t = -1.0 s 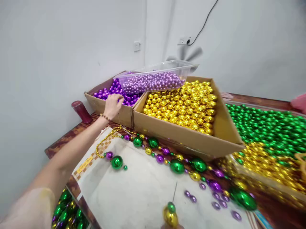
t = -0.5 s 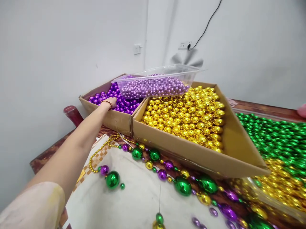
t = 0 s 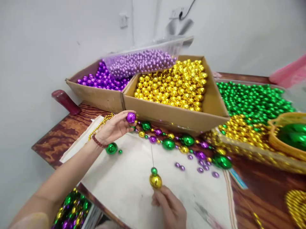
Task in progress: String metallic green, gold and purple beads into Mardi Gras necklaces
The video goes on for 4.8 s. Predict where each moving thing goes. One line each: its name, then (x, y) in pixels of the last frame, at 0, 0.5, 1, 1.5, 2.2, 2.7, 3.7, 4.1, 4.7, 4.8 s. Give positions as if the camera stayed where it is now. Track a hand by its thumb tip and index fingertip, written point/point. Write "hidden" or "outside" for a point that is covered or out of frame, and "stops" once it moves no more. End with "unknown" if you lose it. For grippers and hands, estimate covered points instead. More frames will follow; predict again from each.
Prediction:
long beading needle: (153, 158) (161, 178) (156, 177) (162, 180) hidden hidden (178, 168) (175, 166) (169, 166) (168, 166)
large gold bead: (155, 181) (168, 209) (163, 208) (166, 203) (186, 225) outside (191, 220) (189, 219) (184, 217) (182, 215)
small green bead: (154, 171) (164, 192) (159, 192) (163, 188) hidden hidden (183, 197) (180, 196) (176, 196) (174, 195)
large purple bead: (131, 118) (156, 153) (158, 157) (167, 175) (180, 202) (191, 210) (179, 180) (176, 178) (172, 179) (171, 178)
small gold bead: hidden hidden hidden hidden hidden hidden (181, 159) (176, 159) (172, 161) (171, 162)
left hand: (129, 114)/(134, 113) (155, 161)/(159, 148) (158, 158)/(156, 147) (168, 178)/(168, 164) (195, 169)/(197, 165) (236, 130)/(240, 135) (182, 155)/(186, 157) (177, 154)/(181, 157) (175, 153)/(177, 161) (176, 154)/(176, 162)
right hand: (157, 189)/(154, 199) (169, 219)/(165, 226) (165, 218)/(161, 225) (166, 212)/(161, 218) (183, 226)/outside outside outside outside (185, 228)/outside (183, 226)/outside

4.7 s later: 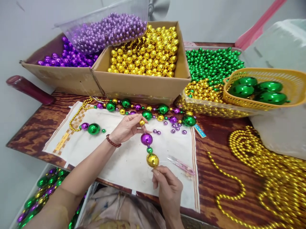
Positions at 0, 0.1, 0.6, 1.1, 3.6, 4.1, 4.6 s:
long beading needle: (144, 130) (144, 131) hidden hidden hidden (186, 162) (216, 159)
large gold bead: (153, 160) (152, 160) (146, 152) (141, 161) (112, 131) stops
small green bead: (150, 150) (149, 150) (147, 145) (148, 156) hidden hidden hidden
large purple bead: (147, 139) (146, 139) (149, 136) (156, 153) hidden hidden hidden
left hand: (143, 114)/(147, 122) (144, 115)/(147, 123) (153, 125)/(156, 126) (169, 147)/(165, 154) (145, 138)/(149, 133) (268, 88)/(244, 82) (256, 125)/(271, 97)
right hand: (155, 169)/(152, 175) (154, 168)/(152, 175) (144, 160)/(144, 164) (169, 143)/(168, 144) outside (190, 184)/(174, 178) (220, 181)/(202, 170)

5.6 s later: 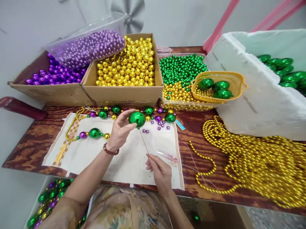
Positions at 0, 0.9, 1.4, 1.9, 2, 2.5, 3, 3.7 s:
long beading needle: (144, 142) (147, 146) (149, 144) (156, 136) (159, 137) (155, 137) (148, 138) hidden
extra-large green bead: (137, 119) (144, 129) (148, 133) (158, 148) (162, 148) (161, 149) (154, 150) (147, 146)
small lilac bead: hidden hidden hidden (147, 130) (147, 130) (153, 126) (144, 126) hidden
left hand: (136, 124)/(134, 111) (147, 139)/(143, 121) (148, 142)/(146, 126) (149, 141)/(151, 134) (147, 135)/(149, 132) (152, 126)/(153, 124) (144, 126)/(146, 123) (153, 136)/(154, 139)
right hand: (150, 159)/(145, 155) (147, 153)/(143, 151) (148, 149)/(142, 147) (157, 156)/(155, 159) (159, 157)/(158, 160) (162, 160)/(159, 162) (157, 163)/(155, 164) (152, 152)/(154, 144)

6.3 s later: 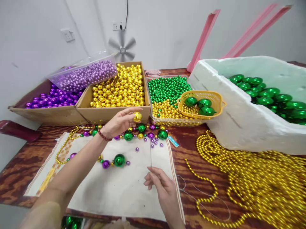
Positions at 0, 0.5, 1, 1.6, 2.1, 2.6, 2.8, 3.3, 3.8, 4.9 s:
long beading needle: (151, 155) (169, 149) (179, 152) (177, 152) (170, 150) (164, 153) (161, 153) (144, 169) (141, 170) (143, 152)
large gold bead: (137, 117) (147, 154) (151, 160) (149, 158) (146, 157) (142, 155) (140, 153) (138, 148) (136, 145) (143, 164)
left hand: (136, 115)/(141, 109) (145, 161)/(148, 145) (150, 167)/(155, 158) (148, 163)/(151, 151) (148, 162)/(148, 150) (140, 150)/(145, 147) (139, 148)/(143, 145) (137, 147)/(138, 142) (134, 144)/(136, 140) (145, 168)/(145, 159)
right hand: (151, 172)/(147, 169) (156, 164)/(154, 164) (157, 159)/(157, 161) (155, 159)/(155, 160) (152, 157)/(151, 159) (150, 158)/(149, 159) (149, 162)/(148, 163) (148, 188)/(144, 186) (146, 189)/(141, 188) (144, 178)/(141, 174)

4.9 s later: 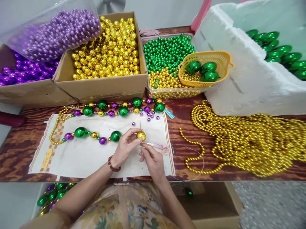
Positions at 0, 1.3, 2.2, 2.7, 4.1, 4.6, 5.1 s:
long beading needle: (141, 125) (156, 126) (152, 128) (137, 131) (134, 123) (130, 123) (127, 123)
large gold bead: (141, 136) (156, 140) (153, 140) (142, 143) (137, 136) (134, 135) (131, 135)
small green bead: hidden hidden (168, 87) (129, 114) (135, 131) (132, 130) (129, 130)
left hand: (143, 139)/(143, 132) (160, 96)/(161, 99) (167, 90)/(172, 89) (129, 113)/(132, 112) (80, 93)/(82, 92) unknown
right hand: (142, 147)/(139, 145) (156, 147)/(152, 148) (153, 149)/(151, 148) (146, 153)/(142, 152) (138, 143)/(138, 143) unknown

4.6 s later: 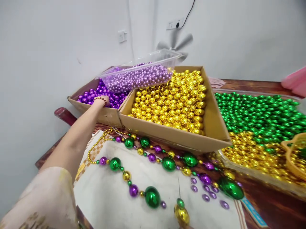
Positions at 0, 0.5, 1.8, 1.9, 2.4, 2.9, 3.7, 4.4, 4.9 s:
long beading needle: (178, 195) (174, 192) (187, 212) (187, 211) (183, 207) (187, 211) (191, 219) (181, 208) (178, 198)
large gold bead: (182, 224) (178, 221) outside outside outside outside outside outside (181, 227)
small green bead: (180, 211) (176, 208) outside outside (187, 226) (188, 224) outside (182, 219) (179, 210)
large purple bead: hidden (134, 124) (191, 194) (190, 193) (189, 192) (197, 206) outside (196, 209) (188, 194)

